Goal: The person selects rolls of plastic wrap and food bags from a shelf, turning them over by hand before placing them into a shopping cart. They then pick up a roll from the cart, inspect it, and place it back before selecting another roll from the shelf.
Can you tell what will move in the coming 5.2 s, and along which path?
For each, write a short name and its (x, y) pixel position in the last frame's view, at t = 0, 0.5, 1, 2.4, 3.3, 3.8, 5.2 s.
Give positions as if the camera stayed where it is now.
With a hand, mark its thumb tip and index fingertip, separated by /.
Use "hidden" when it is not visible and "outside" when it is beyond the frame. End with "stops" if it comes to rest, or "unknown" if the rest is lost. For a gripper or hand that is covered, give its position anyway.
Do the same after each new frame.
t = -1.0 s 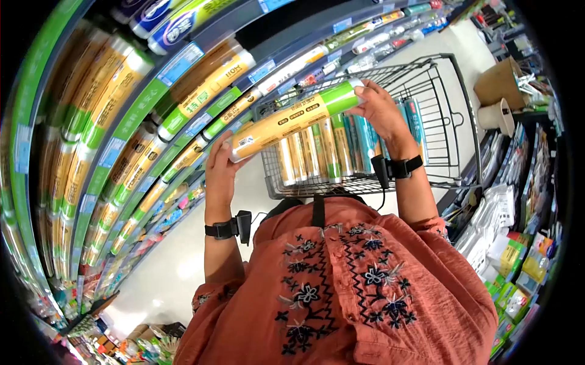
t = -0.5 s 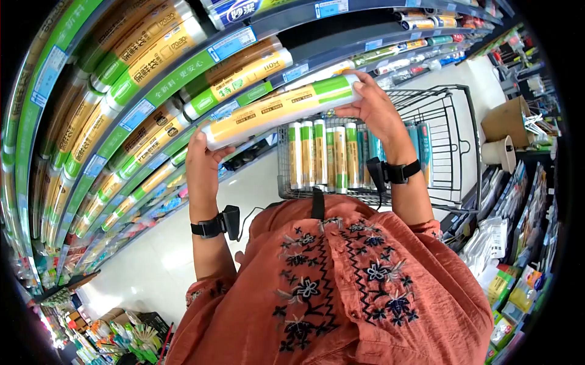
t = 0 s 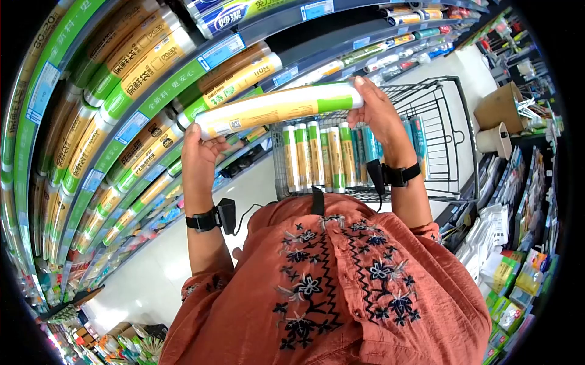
yellow and green food bag roll: (278, 106) (273, 111) (236, 85) (267, 98) (228, 81) (227, 76) (222, 73)
left hand: (194, 126)/(210, 120) (192, 120)/(207, 118) (284, 116)/(274, 93) (204, 144)/(206, 136) (176, 118)/(176, 114) (182, 109)/(180, 118) (216, 133)/(203, 126)
right hand: (361, 78)/(345, 87) (343, 94)/(334, 97) (316, 110)/(288, 130) (332, 57)/(325, 60) (277, 45)/(277, 45) (265, 43)/(266, 46) (311, 90)/(307, 90)

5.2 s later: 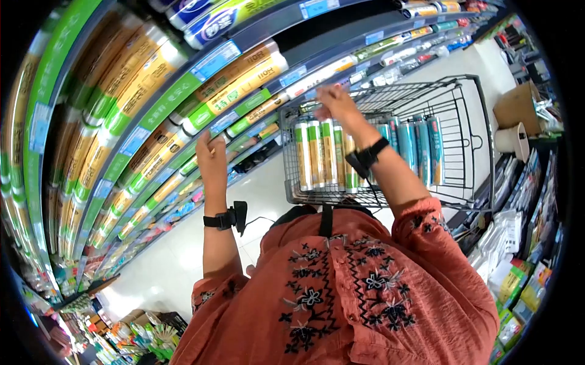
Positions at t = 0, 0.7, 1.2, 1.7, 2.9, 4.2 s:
yellow and green food bag roll: (350, 162) (350, 162) (351, 161) (351, 162) (359, 141) (368, 155)
left hand: (220, 140)/(207, 131) (325, 174)/(316, 167) (319, 187)/(310, 186) (312, 197)/(303, 193) (287, 161)/(281, 140) (274, 183)/(267, 160)
right hand: (318, 92)/(315, 91) (362, 143)/(363, 142) (345, 135)/(348, 124) (345, 129)/(349, 119) (418, 124)/(405, 123) (438, 134)/(419, 121)

